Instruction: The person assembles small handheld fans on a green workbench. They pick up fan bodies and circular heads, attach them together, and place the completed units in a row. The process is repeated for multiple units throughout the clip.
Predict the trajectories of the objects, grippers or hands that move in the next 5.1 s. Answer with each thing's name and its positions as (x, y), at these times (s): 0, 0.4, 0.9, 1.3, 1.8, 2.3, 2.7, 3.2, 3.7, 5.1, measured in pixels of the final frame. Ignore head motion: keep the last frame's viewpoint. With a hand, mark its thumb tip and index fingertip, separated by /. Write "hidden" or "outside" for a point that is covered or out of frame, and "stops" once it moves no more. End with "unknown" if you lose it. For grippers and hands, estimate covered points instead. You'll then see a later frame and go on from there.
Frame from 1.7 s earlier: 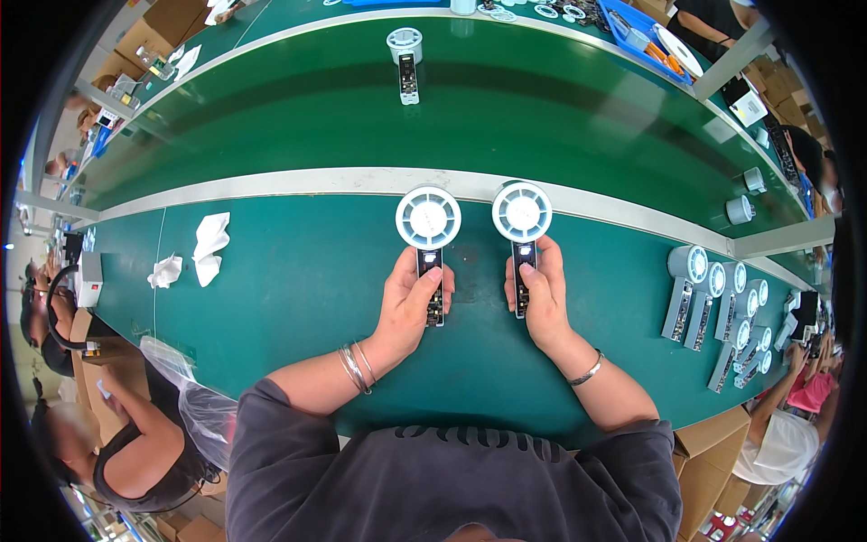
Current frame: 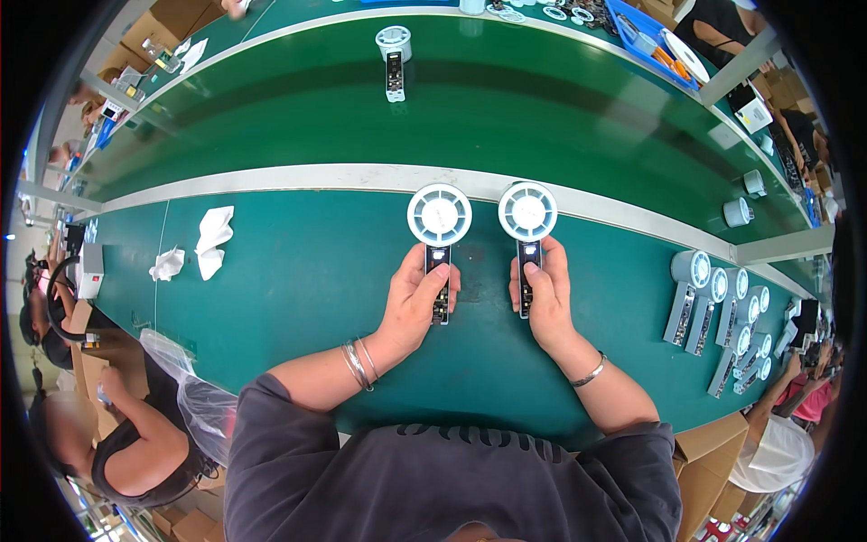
pale blue handheld fan: (439, 241) (440, 243) (440, 243) (440, 243) (437, 235) (113, 520) (372, 263) (362, 377) (341, 375) (114, 398)
pale blue handheld fan: hidden (529, 241) (530, 240) (528, 239) (534, 236) (744, 541) (691, 275) (574, 368) (575, 359) (782, 278)
left hand: (446, 265)/(451, 254) (448, 267)/(452, 254) (448, 267)/(451, 254) (448, 266)/(452, 253) (457, 277)/(439, 243) (189, 399)/(130, 393) (369, 325)/(348, 277) (324, 397)/(354, 367) (319, 408)/(334, 373) (117, 377)/(114, 419)

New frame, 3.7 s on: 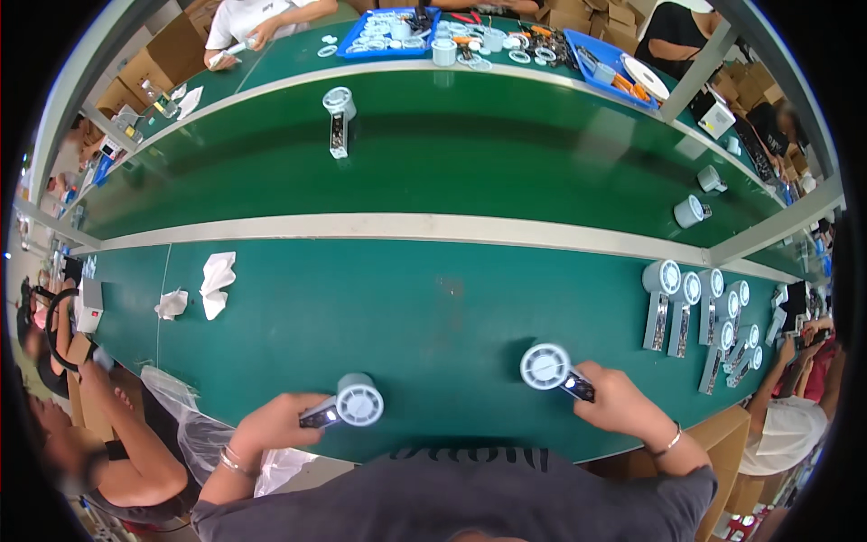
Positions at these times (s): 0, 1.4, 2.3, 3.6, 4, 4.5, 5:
pale blue handheld fan: (343, 405) (134, 410) (185, 453) (279, 494) (298, 487) (294, 491) (283, 485)
pale blue handheld fan: (559, 373) (745, 260) (767, 277) (756, 466) hidden (821, 378) (793, 415)
left hand: (323, 436)/(336, 404) (137, 392)/(133, 429) (211, 408)/(167, 415) (346, 407)/(280, 427) (367, 396)/(306, 427) (359, 410)/(299, 440) (348, 411)/(284, 427)
right hand: (584, 397)/(582, 371) (777, 443)/(786, 447) (752, 450)/(791, 426) (757, 438)/(796, 369) (764, 484)/(781, 459) (761, 435)/(808, 333) (738, 327)/(731, 258)

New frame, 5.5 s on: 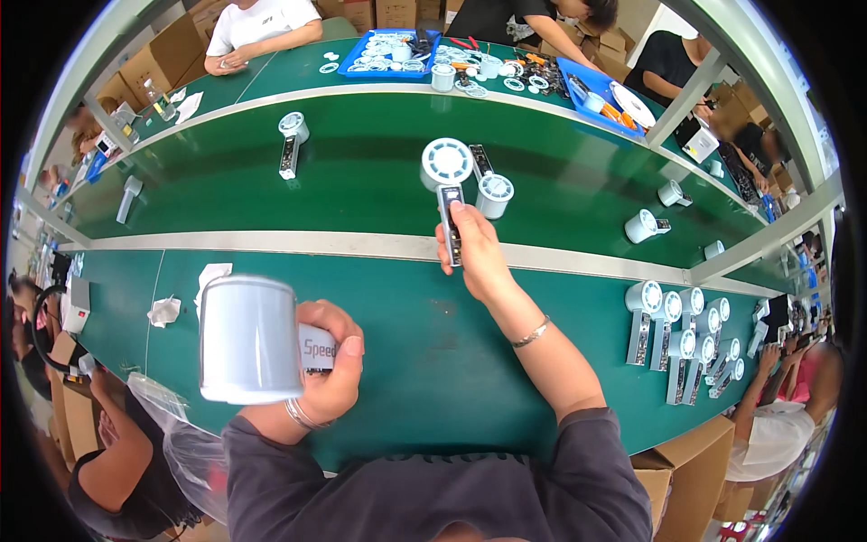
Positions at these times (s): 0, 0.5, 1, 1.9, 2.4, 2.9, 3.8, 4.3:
pale blue handheld fan: (268, 341) (283, 283) (304, 261) (564, 356) (555, 368) (583, 362) (734, 484) (530, 340)
pale blue handheld fan: (448, 187) (417, 150) (420, 145) (395, 151) stops
pale blue handheld fan: (492, 186) (492, 186) (492, 186) (492, 186) (480, 189) (414, 299) (405, 309) (406, 308)
left hand: (357, 340)/(323, 304) (362, 310)/(331, 272) (329, 288)/(340, 255) (432, 186)/(459, 160) (455, 181)/(460, 176) (405, 326)/(400, 307) (410, 335)/(397, 319) (411, 335)/(395, 317)
right hand: (459, 201)/(443, 217) (408, 169)/(415, 183) (409, 169)/(428, 169) (569, 390)/(581, 385) (557, 398)/(573, 393) (571, 408)/(586, 393) (695, 439)/(707, 387) (537, 372)/(544, 364)

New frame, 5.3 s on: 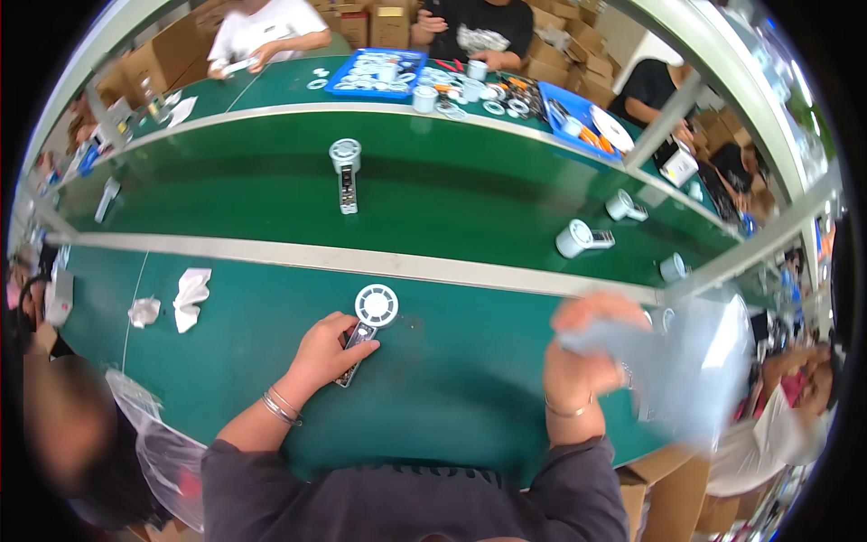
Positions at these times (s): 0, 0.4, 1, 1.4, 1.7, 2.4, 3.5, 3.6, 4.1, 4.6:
pale blue handheld fan: (673, 360) (571, 303) (714, 390) (721, 405) (719, 352) (692, 331) stops
pale blue handheld fan: (368, 322) (357, 324) (347, 318) (346, 318) (347, 317) (346, 321) (358, 327) (359, 321) (351, 322) (348, 321)
pale blue handheld fan: (704, 368) (704, 368) (704, 368) (704, 368) (705, 365) (706, 360) (728, 503) (729, 468) (610, 352) (668, 368)
left hand: (369, 349)/(355, 333) (354, 346)/(345, 330) (340, 337)/(334, 325) (339, 336)/(333, 326) (337, 337)/(334, 326) (338, 338)/(335, 327) (360, 347)/(346, 331) (359, 346)/(345, 331) (350, 344)/(339, 332) (342, 340)/(335, 330)
right hand: (564, 307)/(558, 292) (575, 331)/(550, 329) (695, 400)/(678, 394) (698, 402)/(689, 411) (704, 357)/(700, 365) (702, 345)/(705, 353) (714, 512)/(741, 481) (691, 433)/(695, 407) (601, 372)/(591, 360) (643, 381)/(639, 382)

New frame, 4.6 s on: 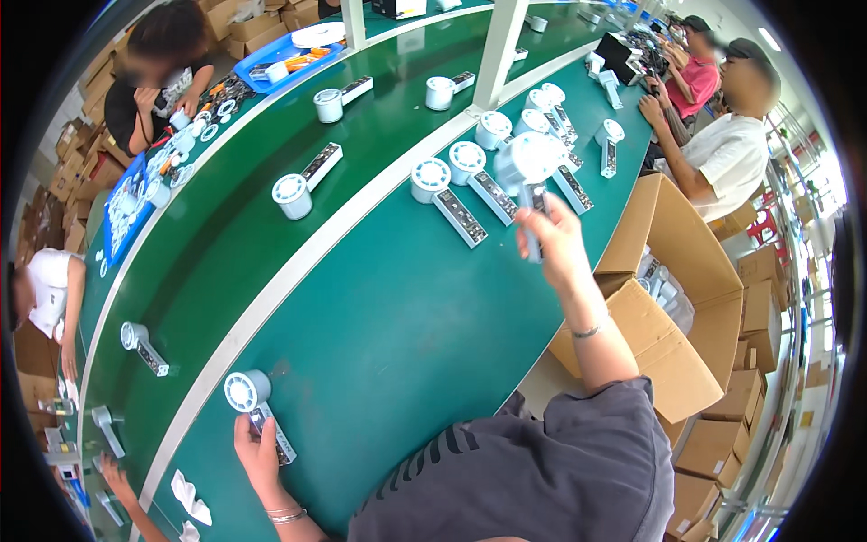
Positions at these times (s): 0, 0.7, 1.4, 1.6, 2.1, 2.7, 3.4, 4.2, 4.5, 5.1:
pale blue handheld fan: (256, 406) (262, 405) (241, 399) (241, 389) (400, 265) (401, 250) (395, 312) (265, 191) (679, 240) (444, 78)
pale blue handheld fan: (531, 179) (545, 109) (587, 162) stops
pale blue handheld fan: (303, 184) (303, 184) (300, 256) (281, 335) (285, 331) (320, 386) stops
left hand: (270, 422)/(261, 418) (280, 418)/(267, 420) (250, 408)/(248, 402) (240, 403)/(246, 388) (298, 335)/(251, 318) (331, 382)/(292, 334) (332, 381)/(303, 336) (330, 387)/(305, 346) stops
right hand: (524, 210)/(523, 213) (535, 116)/(545, 99) (323, 265)/(323, 249) (312, 355)/(285, 315) (424, 309)/(410, 277) (439, 299)/(443, 287) (424, 337)/(426, 320) (380, 312)/(363, 219) (587, 297)/(560, 223) (511, 278)/(487, 139)

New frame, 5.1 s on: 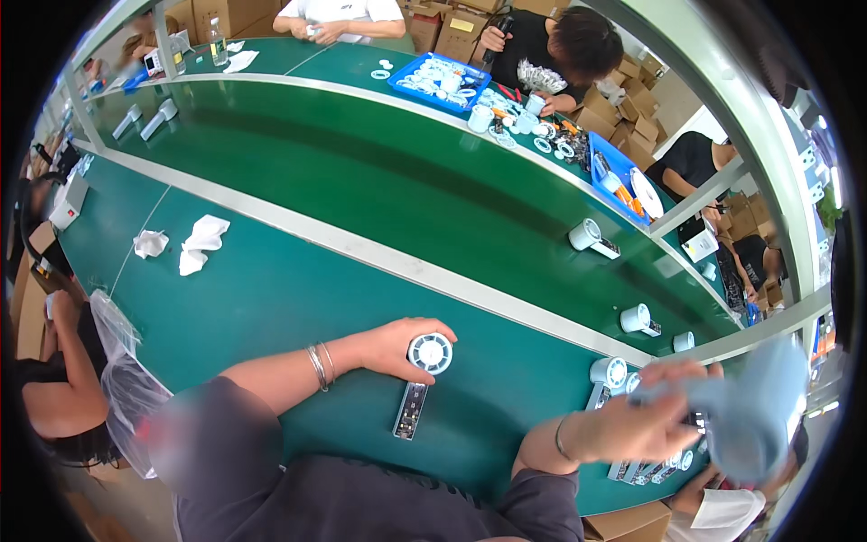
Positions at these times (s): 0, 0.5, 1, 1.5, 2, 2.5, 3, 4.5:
pale blue handheld fan: (738, 406) (659, 521) (712, 348) (750, 420) (738, 384) (612, 212) (550, 198) (463, 185)
pale blue handheld fan: (592, 238) (592, 238) (592, 238) (592, 238) (592, 238) (592, 238) (592, 238) (565, 225)
left hand: (428, 385)/(453, 346) (429, 381)/(453, 341) (430, 383)/(454, 344) (429, 385)/(455, 345) (430, 383)/(454, 343) (428, 383)/(451, 343) (428, 384)/(451, 344) (419, 392)/(406, 367)
right hand: (686, 476)/(718, 429) (659, 477)/(697, 440) (681, 441)/(696, 382) (696, 463)/(727, 385) (641, 518)/(703, 478) (616, 259)/(606, 232) (545, 227)/(539, 214) (567, 249)/(572, 240)

